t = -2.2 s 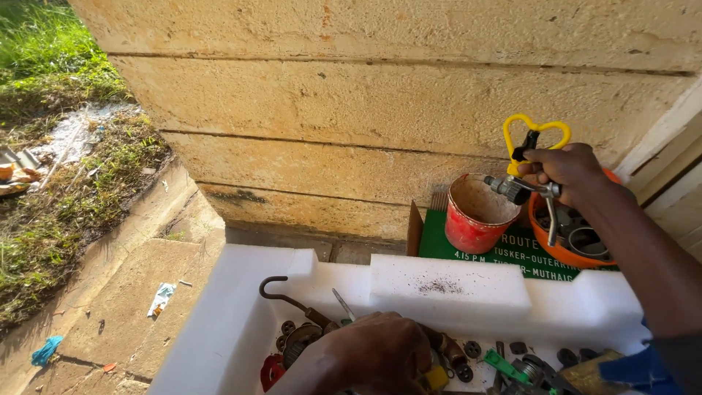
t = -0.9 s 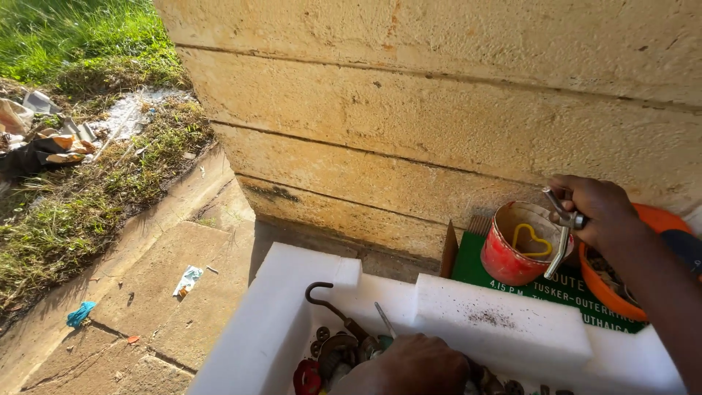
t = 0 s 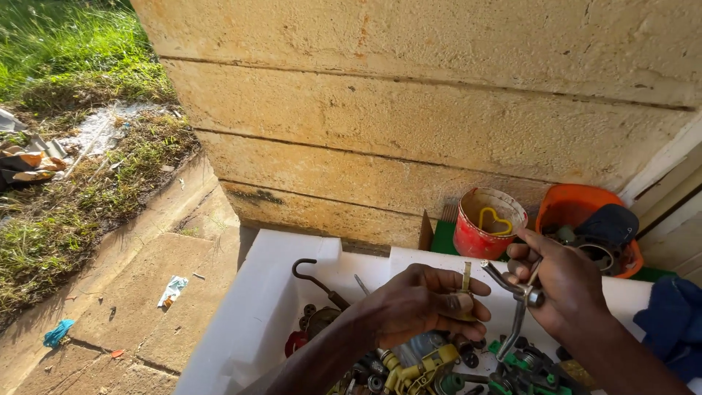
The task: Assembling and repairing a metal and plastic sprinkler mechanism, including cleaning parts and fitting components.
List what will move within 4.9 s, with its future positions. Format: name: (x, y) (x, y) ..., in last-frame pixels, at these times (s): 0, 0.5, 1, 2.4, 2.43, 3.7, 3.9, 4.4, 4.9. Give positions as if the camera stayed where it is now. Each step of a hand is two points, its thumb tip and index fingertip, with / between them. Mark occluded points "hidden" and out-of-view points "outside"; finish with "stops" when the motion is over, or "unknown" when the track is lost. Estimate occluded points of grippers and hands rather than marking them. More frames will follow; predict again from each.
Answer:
three-armed chrome sprinkler rotor: (528, 295) (484, 281) (493, 260) (489, 303) (483, 306) (463, 356) stops
yellow impact sprinkler with brass base: (417, 371) (417, 371) (417, 371) (425, 339) (427, 333) (464, 239) (464, 235) (473, 229) (438, 245)
left hand: (471, 304)/(487, 299) (480, 283)/(485, 297) (474, 287)/(467, 291) (438, 308)/(439, 306) (438, 297)/(438, 298) (441, 228)/(445, 208) (449, 237)/(445, 215) (452, 241)/(443, 188) (467, 265)/(476, 273)
right hand: (525, 230)/(517, 231) (492, 250)/(471, 262) (498, 245)/(481, 248) (472, 312)/(469, 316) (472, 316)/(469, 322) (450, 301)/(446, 305) (449, 301)/(450, 303) (456, 296)/(451, 292) (459, 330)/(473, 342)

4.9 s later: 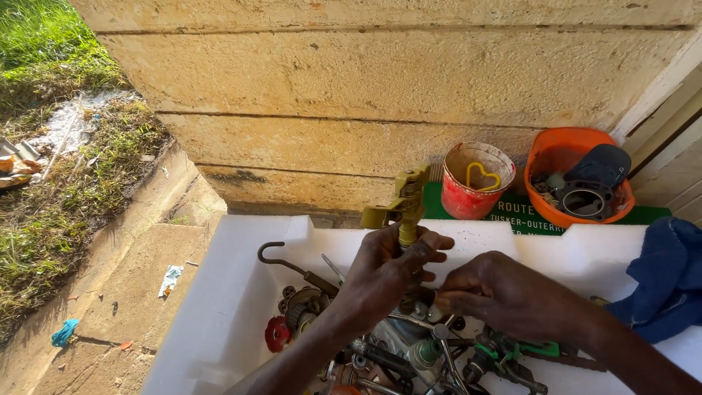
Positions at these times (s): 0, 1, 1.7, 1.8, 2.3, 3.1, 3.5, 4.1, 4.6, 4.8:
three-armed chrome sprinkler rotor: (441, 330) (438, 320) (430, 330) (436, 330) (489, 286) (457, 330) (444, 354) (495, 304) (480, 373) (458, 369)
yellow impact sprinkler with brass base: (408, 217) (403, 217) (377, 200) (380, 203) (375, 199) (367, 193) (358, 191) stops
left hand: (438, 237)/(450, 244) (430, 233)/(432, 257) (405, 212)/(403, 246) (410, 214)/(407, 256) (404, 212)/(403, 249) (395, 204)/(396, 239) (390, 199)/(392, 234) (386, 198)/(388, 230) stops
right hand: (439, 303)/(454, 314) (460, 324)/(470, 328) (459, 349)/(423, 312) (459, 355)/(424, 322) (509, 295)/(497, 297) (462, 316)/(464, 326) (473, 365)/(472, 349) (523, 298)/(515, 308) (512, 348)/(506, 354) (472, 313)/(463, 299)

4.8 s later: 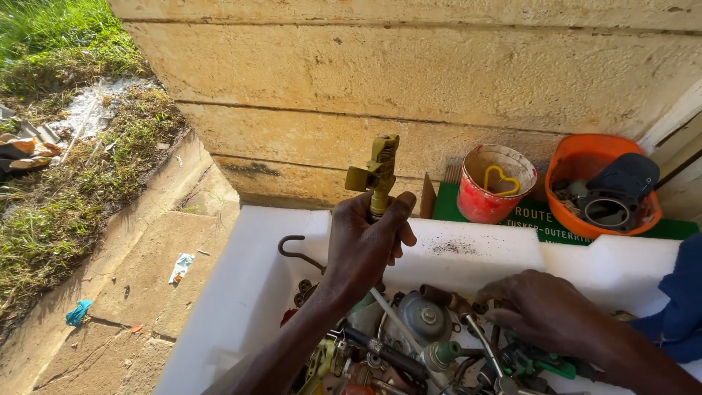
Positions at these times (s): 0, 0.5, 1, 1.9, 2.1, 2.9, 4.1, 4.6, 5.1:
yellow impact sprinkler with brass base: (382, 183) (382, 187) (389, 189) (409, 205) (407, 199) (444, 242) (388, 190) stops
rusty brown pipe fitting: (449, 300) (473, 315) hidden hidden hidden (507, 338) stops
thin white cleaning stick: hidden hidden hidden hidden hidden (472, 252) (401, 186) (408, 184) (413, 188)
left hand: (410, 195)/(410, 231) (410, 195)/(411, 238) (416, 199)/(415, 239) (437, 231)/(435, 254) (435, 230)/(431, 256) (471, 261)/(462, 275) (399, 201)/(399, 220) stops
right hand: (487, 317)/(479, 301) (487, 322)/(503, 318) (466, 307)/(477, 320) (453, 316)/(466, 319) (468, 289)/(472, 298) (489, 268)/(489, 264) (405, 200)/(405, 206) (414, 206)/(402, 175) (434, 202)/(415, 188)

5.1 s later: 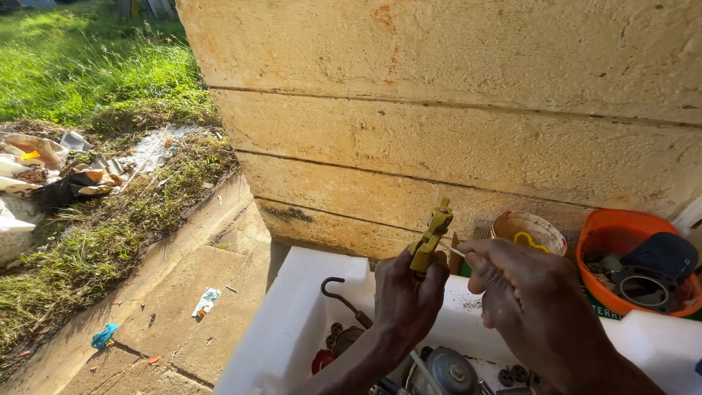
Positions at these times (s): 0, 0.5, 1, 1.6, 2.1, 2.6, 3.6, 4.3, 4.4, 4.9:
yellow impact sprinkler with brass base: (426, 248) (426, 246) (436, 250) (445, 259) (434, 246) (451, 255) (456, 254) (426, 238) (443, 247) (453, 257)
thin white cleaning stick: (454, 249) (451, 246) (453, 255) (462, 252) (471, 245) (463, 251) (475, 253) (474, 253) (468, 256) (466, 255)
left hand: (436, 261)/(435, 278) (437, 264)/(439, 281) (445, 263)/(438, 284) (462, 271)/(465, 285) (454, 263)/(460, 282) (477, 262)/(469, 302) (469, 271)/(469, 293) (442, 256)/(448, 272) (452, 266)/(459, 285) (469, 278)/(471, 307)
right hand: (472, 263)/(455, 250) (474, 270)/(460, 240) (465, 269)/(467, 268) (476, 261)/(494, 294) (478, 262)/(486, 259) (477, 265)/(476, 267) (486, 255)/(496, 291) (490, 259)/(498, 294) (484, 263)/(483, 294) (481, 265)/(475, 283)

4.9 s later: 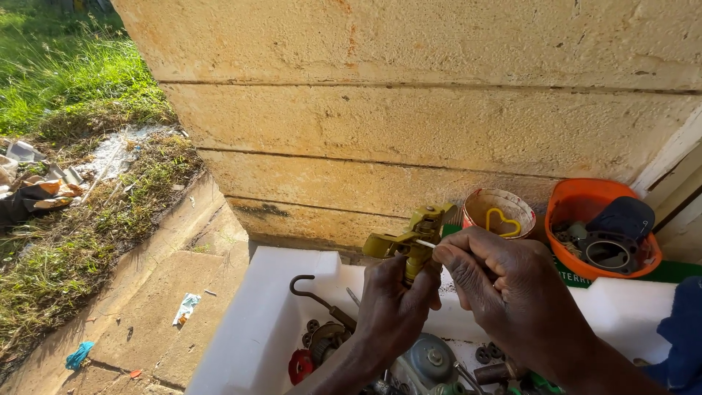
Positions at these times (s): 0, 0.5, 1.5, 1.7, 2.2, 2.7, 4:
yellow impact sprinkler with brass base: (416, 245) (410, 244) (396, 233) (411, 241) (417, 243) (417, 242) (426, 249)
thin white cleaning stick: (426, 244) (426, 246) (433, 245) (430, 244) (430, 247) (434, 244) (448, 245)
left hand: (433, 265)/(437, 295) (425, 254)/(420, 271) (412, 244)/(409, 261) (426, 254)/(424, 274) (431, 258)/(430, 271) (426, 254)/(421, 271) (448, 266)/(435, 222)
right hand: (441, 253)/(438, 270) (433, 258)/(432, 272) (448, 256)/(441, 276) (444, 257)/(440, 278) (443, 264)/(442, 262) (443, 252)/(436, 270) (457, 257)/(429, 225)

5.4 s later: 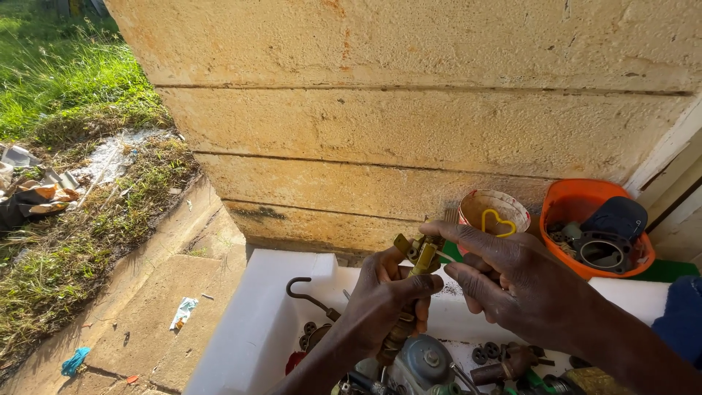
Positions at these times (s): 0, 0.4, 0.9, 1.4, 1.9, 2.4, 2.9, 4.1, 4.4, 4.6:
yellow impact sprinkler with brass base: (423, 258) (424, 256) (422, 249) (402, 242) (410, 240) (408, 238) (408, 238) (423, 251) stops
thin white cleaning stick: (445, 256) (449, 249) (449, 248) (440, 235) (444, 242) (446, 251) (477, 202) (481, 199) (491, 190) (480, 200)
left hand: (442, 281)/(437, 266) (440, 275)/(446, 265) (426, 269)/(447, 267) (401, 252)/(408, 272) (419, 257)/(426, 227) (416, 251)/(410, 213) (422, 251)/(426, 241) (444, 268)/(446, 291) (448, 272)/(442, 309) (448, 271)/(454, 278)
right hand: (453, 270)/(421, 227) (457, 261)/(427, 215) (456, 257)/(431, 205) (450, 250)/(439, 208) (461, 252)/(458, 253) (459, 258)/(458, 262) (486, 214)/(480, 230) (483, 209)/(480, 239) (492, 199)/(472, 214) (488, 204)/(478, 230)

